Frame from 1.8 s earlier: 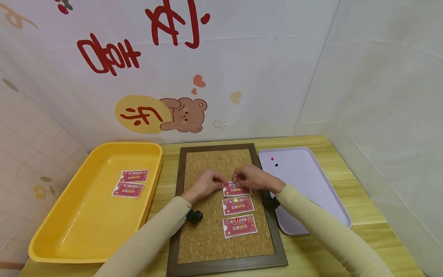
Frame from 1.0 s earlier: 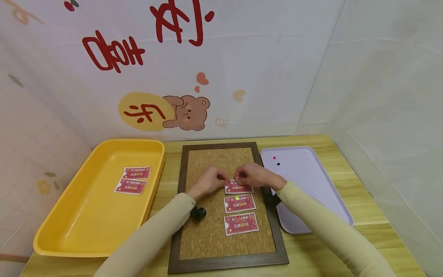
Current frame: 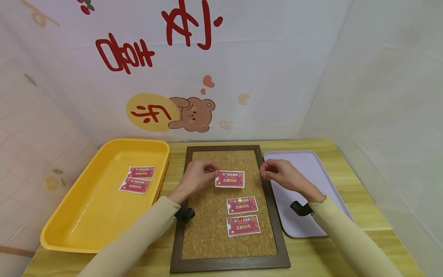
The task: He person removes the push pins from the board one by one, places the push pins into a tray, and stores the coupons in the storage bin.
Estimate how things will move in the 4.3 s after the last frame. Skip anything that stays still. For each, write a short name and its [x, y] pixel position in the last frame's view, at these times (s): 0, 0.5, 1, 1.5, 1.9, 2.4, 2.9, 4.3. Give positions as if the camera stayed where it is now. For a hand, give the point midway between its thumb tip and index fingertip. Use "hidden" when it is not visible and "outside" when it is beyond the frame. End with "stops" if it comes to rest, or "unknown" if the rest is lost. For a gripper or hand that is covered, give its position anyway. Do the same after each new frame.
red coupon: [230, 179] [212, 175] [190, 176] [165, 173] [147, 175] [135, 180] [129, 187] [130, 196]
blue push pin: [261, 172] [266, 173] [273, 174] [278, 174] [282, 172] [286, 172] [286, 172] [283, 175]
left hand: [218, 173] [199, 168] [175, 169] [149, 166] [131, 168] [120, 173] [113, 181] [115, 192]
right hand: [263, 176] [269, 176] [276, 175] [280, 175] [285, 174] [289, 174] [289, 173] [286, 176]

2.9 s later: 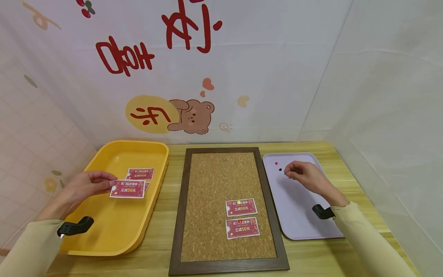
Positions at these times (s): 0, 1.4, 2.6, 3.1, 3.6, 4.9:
red coupon: [128, 189] [130, 198] stops
left hand: [112, 183] [114, 194] [142, 170] [182, 184] [208, 190] [229, 202]
right hand: [288, 175] [285, 178] [281, 177] [269, 185] [258, 192] [242, 202]

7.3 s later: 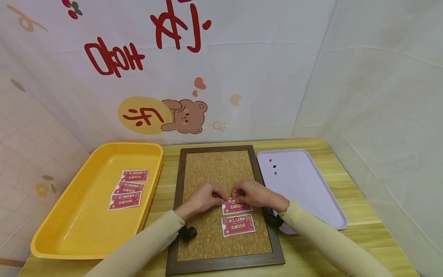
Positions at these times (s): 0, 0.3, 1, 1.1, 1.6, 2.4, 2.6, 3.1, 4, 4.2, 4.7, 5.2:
red coupon: [237, 205] [237, 206] [237, 205] [237, 204] [234, 202] [228, 195] [226, 195] [218, 192] [181, 183] [170, 182] [148, 179] [136, 177]
yellow push pin: [234, 201] [234, 201] [234, 200] [235, 199] [240, 191] [248, 187] [252, 186] [264, 182] [277, 173] [279, 173] [282, 170] [282, 169]
left hand: [225, 203] [225, 203] [225, 203] [225, 203] [224, 198] [217, 189] [215, 189] [205, 187] [165, 179] [153, 177] [131, 175] [120, 175]
right hand: [235, 202] [235, 202] [236, 203] [237, 202] [241, 193] [249, 189] [254, 188] [266, 185] [279, 176] [281, 175] [284, 172] [285, 172]

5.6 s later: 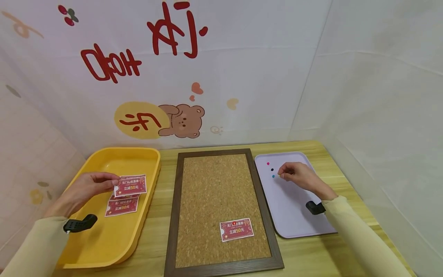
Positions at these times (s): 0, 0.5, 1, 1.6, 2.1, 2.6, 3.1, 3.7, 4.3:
red coupon: [130, 185] [128, 192] stops
left hand: [115, 183] [114, 189] [115, 192] [112, 172] [138, 168] [169, 182] [204, 206] [220, 226] [223, 226]
right hand: [282, 177] [281, 179] [279, 181] [280, 177] [275, 177] [266, 181] [254, 196] [245, 210] [236, 222]

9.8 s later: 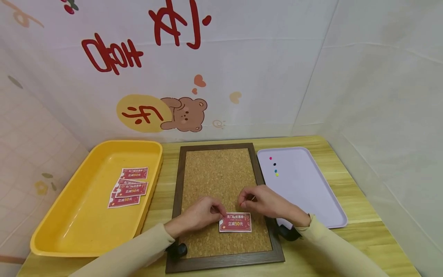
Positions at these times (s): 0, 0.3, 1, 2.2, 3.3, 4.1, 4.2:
red coupon: [235, 222] [233, 220] [230, 214] [191, 196] [136, 182] [132, 184] [131, 184]
red push pin: [240, 205] [243, 202] [249, 193] [269, 177] [279, 173] [278, 177] [278, 177]
left hand: [224, 219] [223, 214] [218, 206] [177, 187] [121, 174] [119, 176] [119, 177]
right hand: [241, 207] [243, 202] [250, 196] [271, 180] [281, 174] [281, 178] [281, 179]

